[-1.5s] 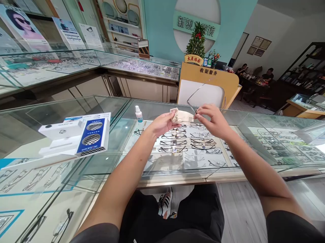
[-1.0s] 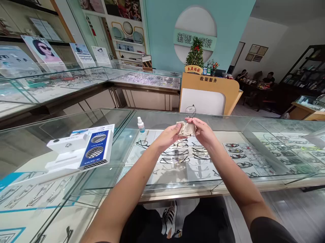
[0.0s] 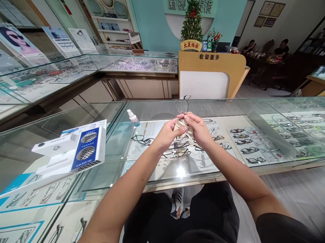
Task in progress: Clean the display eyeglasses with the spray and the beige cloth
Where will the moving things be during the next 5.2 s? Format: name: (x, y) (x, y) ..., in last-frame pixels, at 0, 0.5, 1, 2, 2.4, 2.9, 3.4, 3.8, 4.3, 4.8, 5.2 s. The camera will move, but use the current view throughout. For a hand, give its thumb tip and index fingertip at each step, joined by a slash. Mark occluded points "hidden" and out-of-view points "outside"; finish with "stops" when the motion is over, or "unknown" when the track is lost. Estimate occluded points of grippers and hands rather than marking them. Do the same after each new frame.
beige cleaning cloth: (182, 128) (184, 128) (185, 126) (183, 128) (183, 128) (172, 117) (143, 142) (118, 164) stops
round thin-rimmed eyeglasses: (183, 113) (185, 113) (186, 113) (185, 113) (185, 112) (195, 106) (195, 106) (193, 108) (192, 110) (191, 112) (180, 101)
left hand: (190, 128)/(187, 123) (186, 120)/(187, 120) (190, 126)/(189, 119) (183, 117)/(184, 120) (188, 120)/(186, 118) (164, 108)/(166, 113) unknown
right hand: (184, 116)/(179, 119) (184, 116)/(186, 121) (186, 114)/(188, 118) (184, 116)/(185, 118) (183, 115)/(184, 118) (196, 107)/(195, 111) (198, 106)/(196, 109) (197, 109)/(194, 112) (197, 109)/(195, 114) (197, 110)/(195, 114) (191, 113)/(201, 98)

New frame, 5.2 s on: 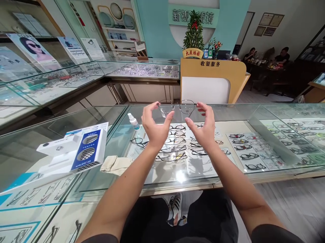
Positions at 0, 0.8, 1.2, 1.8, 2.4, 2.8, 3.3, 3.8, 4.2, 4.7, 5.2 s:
round thin-rimmed eyeglasses: (177, 107) (175, 106) (165, 101) (177, 105) stops
left hand: (173, 112)/(159, 103) (171, 112)/(155, 103) (164, 110)/(144, 99) (171, 116)/(154, 101) (173, 116)/(157, 104) (171, 115)/(157, 103) (173, 114)/(160, 105) (173, 113)/(160, 106) (174, 115)/(159, 107) (176, 115)/(158, 107) (173, 114)/(158, 104)
right hand: (187, 118)/(196, 104) (184, 115)/(192, 103) (177, 111)/(184, 99) (189, 114)/(194, 102) (189, 114)/(194, 102) (189, 114)/(195, 102) (187, 115)/(196, 101) (188, 114)/(196, 101) (189, 114)/(195, 101) (189, 114)/(192, 103) (188, 114)/(195, 100)

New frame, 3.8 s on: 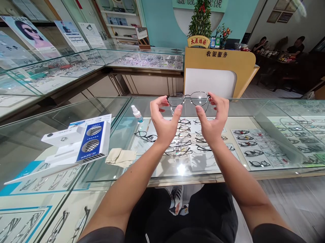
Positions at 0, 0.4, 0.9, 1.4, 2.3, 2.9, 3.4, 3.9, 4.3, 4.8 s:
round thin-rimmed eyeglasses: (188, 99) (188, 100) (186, 100) (186, 97) (185, 100) (184, 100) (182, 101) stops
left hand: (181, 107)/(167, 98) (182, 108)/(166, 99) (184, 108)/(165, 99) (181, 107)/(165, 95) (183, 108)/(166, 96) (182, 109)/(162, 100) (179, 106)/(164, 98) (181, 108)/(163, 99) (180, 106)/(163, 95) (180, 105)/(164, 92)
right hand: (197, 108)/(206, 93) (199, 108)/(205, 94) (198, 108)/(202, 95) (197, 108)/(205, 92) (195, 112)/(204, 94) (193, 110)/(200, 92) (195, 113)/(200, 93) (196, 114)/(199, 95) stops

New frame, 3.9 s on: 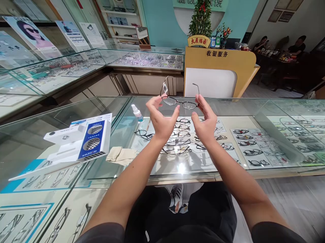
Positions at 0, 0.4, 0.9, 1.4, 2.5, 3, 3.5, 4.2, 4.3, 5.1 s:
round thin-rimmed eyeglasses: (180, 103) (180, 102) (179, 101) (180, 101) (181, 102) (182, 104) (188, 110) (188, 111) (188, 110) (185, 105)
left hand: (180, 107)/(162, 98) (179, 105)/(162, 94) (179, 104)/(163, 91) (178, 104)/(162, 92) (181, 107)/(166, 94) (183, 107)/(170, 92) (188, 114)/(183, 96) (188, 114)/(180, 93) (186, 111)/(174, 93) (189, 111)/(185, 115)
right hand: (195, 113)/(198, 94) (196, 113)/(197, 95) (196, 110)/(198, 96) (200, 104)/(198, 95) (201, 103)/(194, 99) (196, 104)/(192, 102) (190, 111)/(189, 115) (188, 113)/(186, 115) (189, 110)/(187, 113) (195, 108)/(198, 109)

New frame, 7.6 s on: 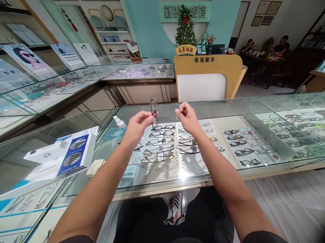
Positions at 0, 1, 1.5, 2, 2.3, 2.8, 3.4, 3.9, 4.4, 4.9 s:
dark-framed eyeglasses with white tag: (154, 114) (158, 124) (157, 124) (156, 124) (156, 124) (158, 124) (155, 121) (152, 118) (152, 119) (154, 120)
left hand: (154, 117)/(153, 117) (157, 127)/(157, 127) (156, 127)/(156, 127) (156, 128)/(157, 128) (156, 128)/(157, 128) (157, 129)/(157, 129) (152, 124)/(153, 124) (150, 122)/(151, 122) (152, 122)/(152, 121) (154, 124)/(155, 124)
right hand: (172, 109)/(182, 112) (161, 128)/(170, 123) (160, 127)/(170, 122) (158, 127)/(169, 123) (157, 127)/(170, 124) (156, 127)/(169, 123) (161, 121)/(174, 119) (173, 111)/(185, 112) (154, 125)/(168, 127) (159, 121)/(171, 121)

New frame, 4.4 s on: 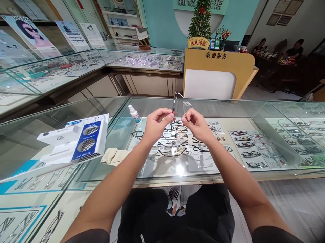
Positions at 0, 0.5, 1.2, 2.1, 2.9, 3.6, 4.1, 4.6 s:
dark-framed eyeglasses with white tag: (174, 111) (176, 113) (180, 116) (178, 110) (175, 109) (171, 110) (182, 113) (178, 118)
left hand: (175, 115)/(173, 114) (177, 117)/(175, 117) (180, 121)/(178, 120) (173, 114)/(172, 114) (172, 114)/(169, 113) (173, 115)/(171, 114) (172, 115)/(173, 115) (175, 122)/(175, 124)
right hand: (180, 118)/(189, 121) (185, 115)/(193, 116) (182, 118)/(191, 118) (182, 117)/(194, 117) (189, 113)/(197, 118) (179, 121)/(182, 119) (177, 122)/(176, 120) (174, 125)/(176, 126)

